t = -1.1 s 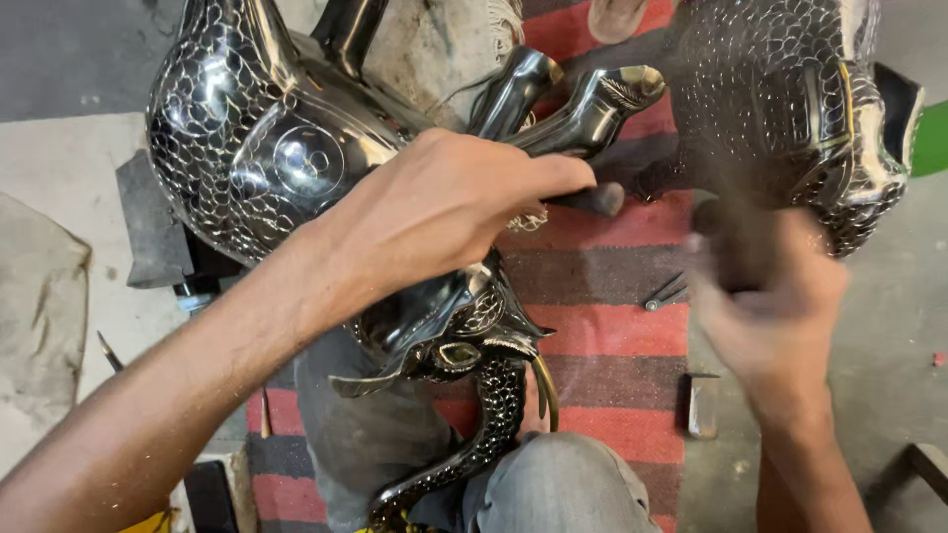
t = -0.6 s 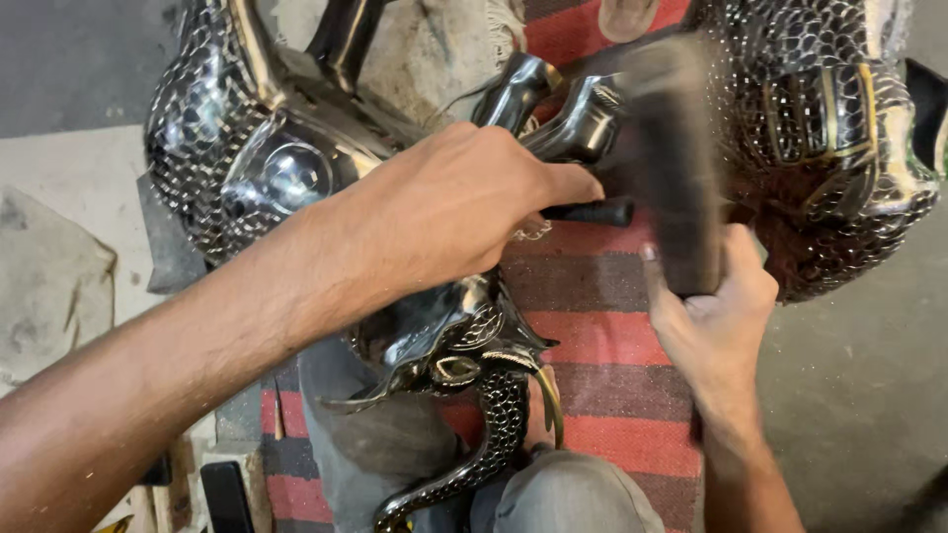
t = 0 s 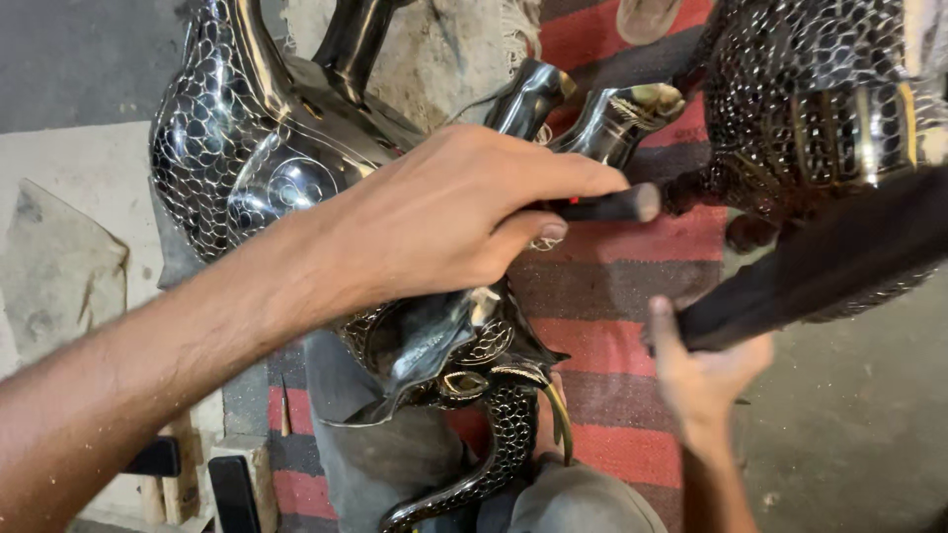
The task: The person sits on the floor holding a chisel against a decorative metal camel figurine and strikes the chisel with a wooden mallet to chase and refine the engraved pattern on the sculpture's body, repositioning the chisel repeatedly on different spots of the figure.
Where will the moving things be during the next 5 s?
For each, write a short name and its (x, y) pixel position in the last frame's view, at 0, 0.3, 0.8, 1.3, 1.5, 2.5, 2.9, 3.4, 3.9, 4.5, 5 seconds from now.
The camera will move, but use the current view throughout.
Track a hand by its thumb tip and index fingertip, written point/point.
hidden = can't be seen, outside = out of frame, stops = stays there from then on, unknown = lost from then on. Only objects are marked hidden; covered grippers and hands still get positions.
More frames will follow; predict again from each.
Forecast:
dark metal chisel with red band: (595, 206) (605, 258) (601, 267) (593, 215) (554, 195) (492, 166) (502, 173) (581, 190) (602, 226) (600, 249) (537, 159)
wooden bat-shaped mallet: (815, 269) (663, 319) (791, 343) (769, 193) (682, 174) (562, 94) (614, 110) (853, 138) (838, 285) (755, 329) (811, 66)
left hand: (560, 228)/(625, 180) (526, 240)/(594, 238) (542, 238)/(618, 249) (522, 226)/(604, 186) (520, 226)/(558, 169) (500, 185)/(485, 119) (521, 205)/(525, 143) (543, 227)/(590, 169) (551, 224)/(625, 212) (532, 241)/(613, 238) (524, 191)/(556, 123)
right hand: (660, 295)/(682, 307) (593, 300)/(605, 303) (664, 301)/(681, 314) (712, 264)/(748, 264) (747, 243)/(794, 219) (750, 120)/(737, 40) (757, 173)/(817, 136) (751, 248)/(793, 257) (688, 321)/(713, 322) (691, 313)/(728, 310) (758, 168)/(791, 139)

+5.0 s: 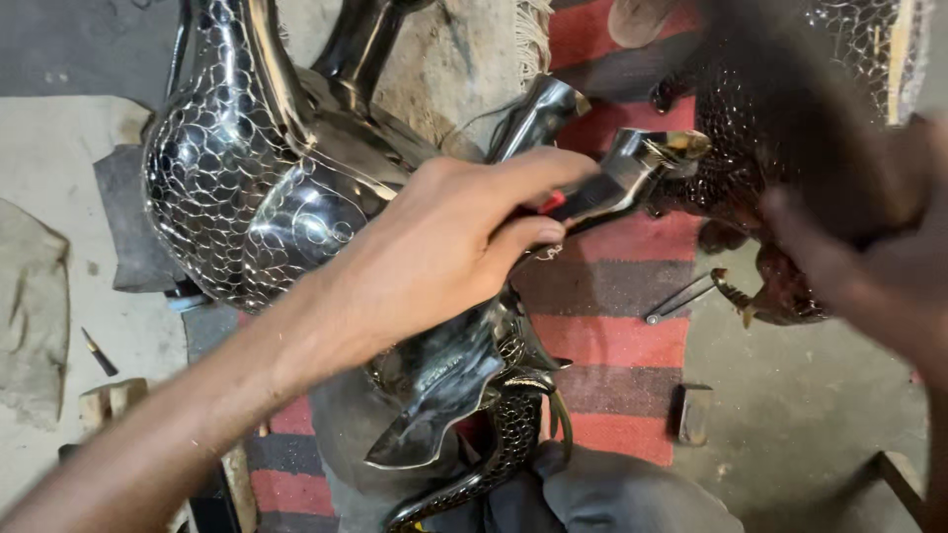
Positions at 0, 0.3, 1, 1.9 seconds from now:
dark metal chisel with red band: (575, 200) (540, 176) (482, 168) (506, 160)
wooden bat-shaped mallet: (815, 111) (706, 106) (573, 78) (556, 37)
left hand: (560, 230)/(594, 167) (534, 223)/(536, 156) (511, 211)/(493, 155) (519, 194)/(499, 134)
right hand: (761, 199)/(792, 175) (738, 177)/(709, 121) (722, 160)/(719, 88) (729, 119)/(717, 16)

